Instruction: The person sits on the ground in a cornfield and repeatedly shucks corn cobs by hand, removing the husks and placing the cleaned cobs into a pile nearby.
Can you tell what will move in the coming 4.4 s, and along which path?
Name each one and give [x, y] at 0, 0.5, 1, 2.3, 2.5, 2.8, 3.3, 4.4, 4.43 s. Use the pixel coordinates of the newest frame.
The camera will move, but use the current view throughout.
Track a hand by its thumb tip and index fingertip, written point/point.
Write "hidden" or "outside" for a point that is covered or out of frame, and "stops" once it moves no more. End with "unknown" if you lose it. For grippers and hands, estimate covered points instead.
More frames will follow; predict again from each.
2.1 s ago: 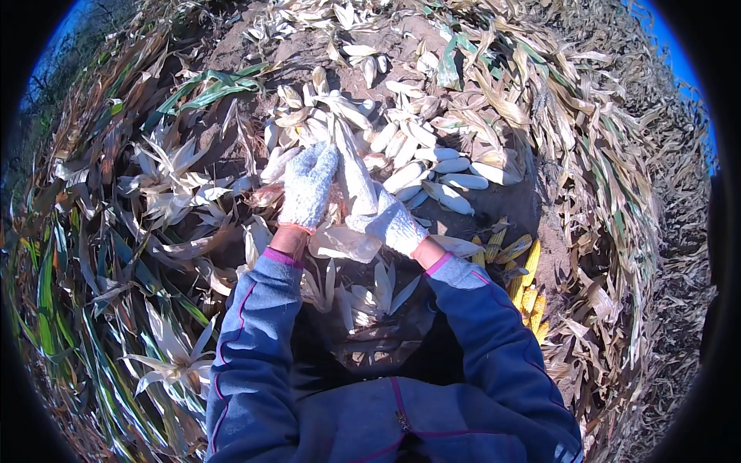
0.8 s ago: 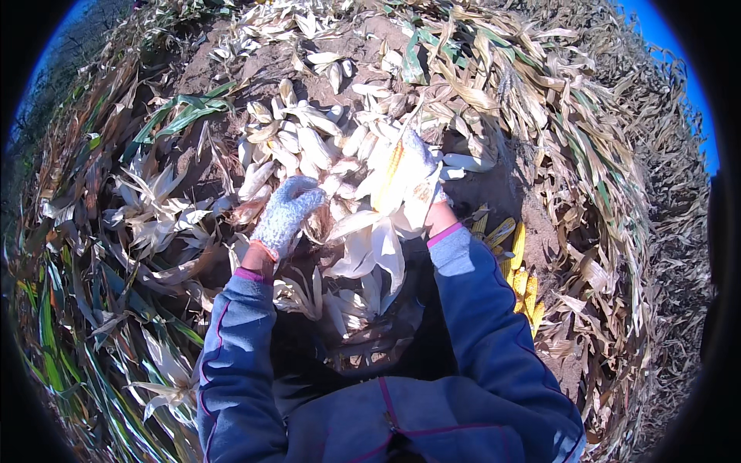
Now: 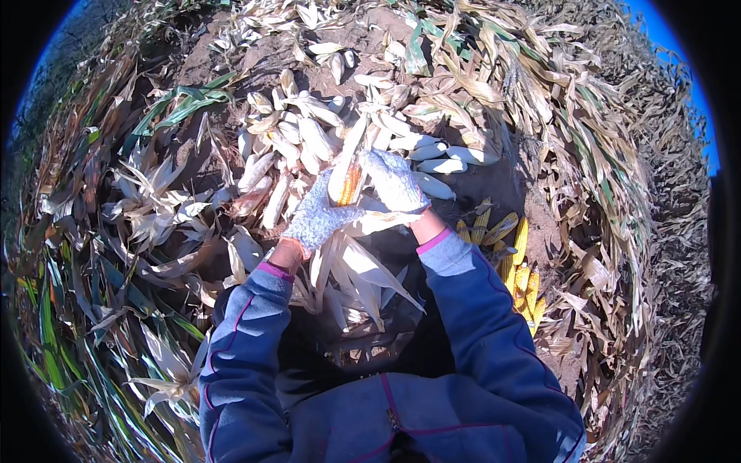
yellow corn cob: [346, 178] [357, 183] [314, 176] [320, 187] [316, 188] [331, 184] [388, 159] [365, 170] [369, 166]
pale dry corn husk: [357, 255] [355, 256] [334, 250] [359, 259] [358, 262] [343, 256] [359, 214] [358, 244] [359, 242]
left hand: [363, 214]/[344, 171] [367, 210]/[349, 176] [314, 169]/[313, 167] [290, 153]/[304, 155] [281, 156]/[298, 156] [274, 157]/[286, 152] [269, 165]/[273, 158] [325, 197]/[313, 187] [319, 200]/[308, 190]
right hand: [366, 174]/[358, 157] [364, 169]/[359, 166] [354, 165]/[344, 161] [322, 216]/[329, 171] [321, 219]/[329, 173] [322, 192]/[330, 170] [399, 139]/[389, 134] [365, 155]/[365, 148] [370, 150]/[370, 144]

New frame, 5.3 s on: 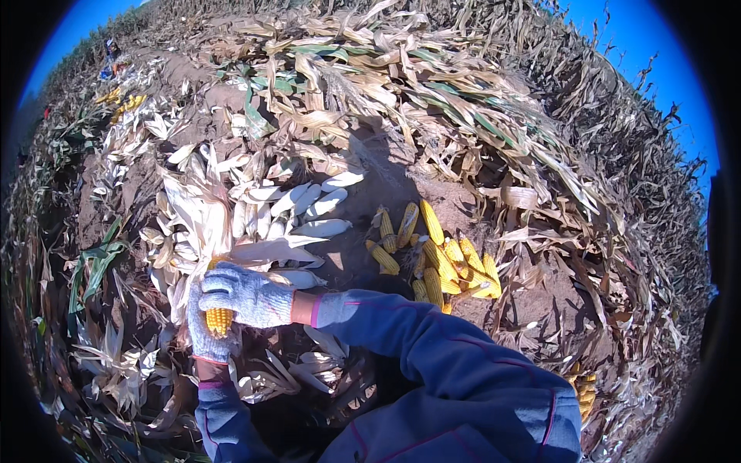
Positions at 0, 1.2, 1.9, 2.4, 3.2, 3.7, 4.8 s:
yellow corn cob: [218, 303] [264, 292] [262, 309] [296, 319] [239, 345] [314, 304] hidden
pale dry corn husk: [211, 226] [249, 213] [247, 194] [223, 245] hidden hidden hidden
left hand: [193, 287]/[210, 276] [279, 311]/[247, 282] [278, 307]/[267, 298] [311, 343]/[280, 301] [252, 351]/[248, 329] [314, 347]/[308, 333] [289, 382]/[289, 371]
right hand: [229, 316]/[207, 307] [246, 248]/[237, 244] [241, 241]/[241, 250] [241, 245]/[239, 254] [245, 326]/[236, 340] [324, 270]/[302, 274] [435, 274]/[431, 273]

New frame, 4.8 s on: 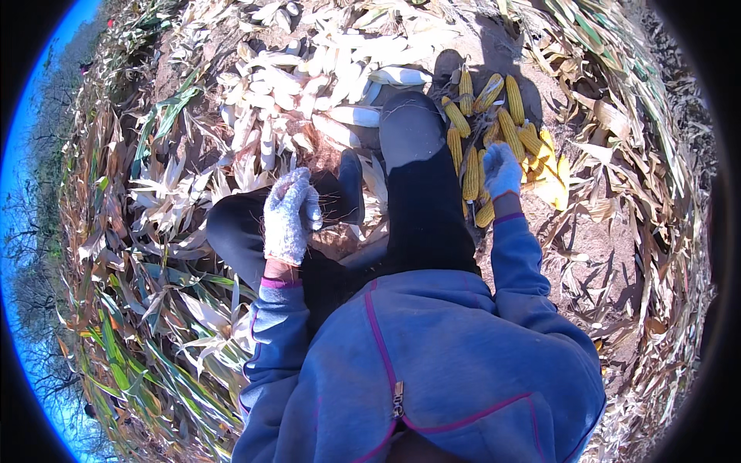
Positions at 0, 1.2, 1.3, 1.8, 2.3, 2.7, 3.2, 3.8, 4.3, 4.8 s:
unhusked ear with reddish silk: hidden [247, 156] [247, 156] [247, 156] [247, 156] [247, 156] [247, 156] [251, 152] [255, 127] [309, 84]
left hand: [304, 181]/[309, 173] [287, 194]/[293, 183] [284, 191]/[289, 181] [323, 166]/[318, 162] [309, 156]/[299, 141] [305, 140]/[302, 120] [350, 196]/[358, 200] [254, 169]/[243, 165] [257, 140]/[263, 142] [231, 145]/[229, 145]
right hand: [503, 145]/[499, 144] [450, 114]/[451, 103] [448, 106]/[448, 94] [318, 62]/[309, 54] [320, 48]/[316, 43] [324, 32]/[326, 42] [321, 33]/[327, 47] [323, 42]/[327, 52] [309, 50]/[317, 63] [310, 58]/[319, 69]

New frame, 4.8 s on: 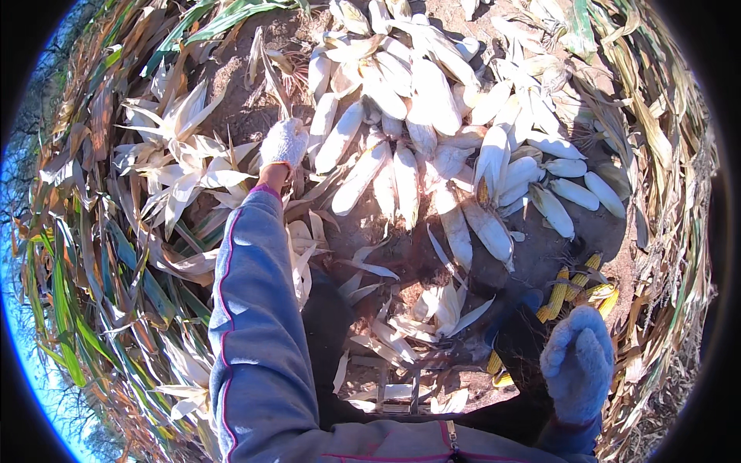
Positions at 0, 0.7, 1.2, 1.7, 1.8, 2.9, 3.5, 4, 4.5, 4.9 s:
ear of corn with pale husk: [273, 150] [272, 146] [232, 188] [528, 277] [523, 294] [530, 314] [480, 333] [378, 321] [445, 317] [447, 302]
left hand: [302, 131]/[298, 124] [272, 150]/[260, 152] [219, 197]/[206, 181] [447, 311]/[413, 220] [463, 322]/[458, 257] [512, 320]/[493, 263] [485, 262]/[488, 233] [322, 168]/[350, 171] [412, 221]/[438, 197] [400, 206]/[438, 195]
right hand: [594, 332]/[573, 317] [561, 312]/[545, 295] [482, 358]/[500, 322] [473, 309]/[496, 253] [474, 307]/[503, 258] [553, 268]/[544, 264] [520, 278]/[505, 275] [422, 371]/[421, 350] [417, 321]/[458, 264] [418, 319]/[440, 267]

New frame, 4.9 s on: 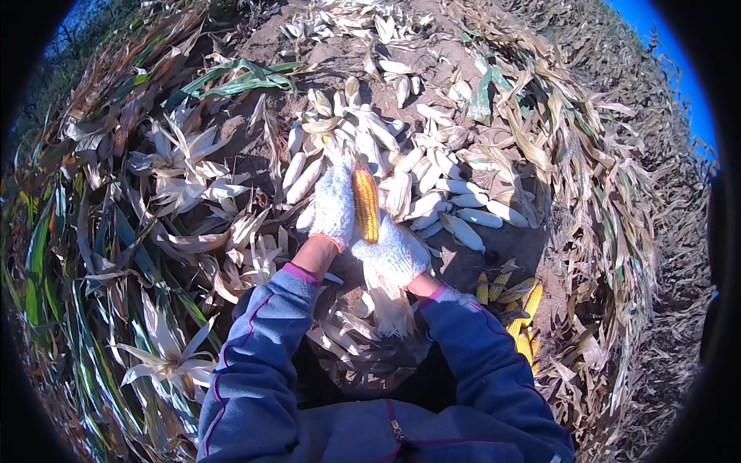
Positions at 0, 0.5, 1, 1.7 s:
ear of corn with pale husk: [365, 204] [366, 203] [363, 195] [434, 200]
left hand: [342, 165]/[360, 169] [341, 158]/[368, 164] [347, 167]/[348, 157] [400, 216]/[386, 190]
right hand: [353, 244]/[365, 219] [355, 247]/[359, 221] [364, 215]/[382, 191] [459, 174]/[439, 167]

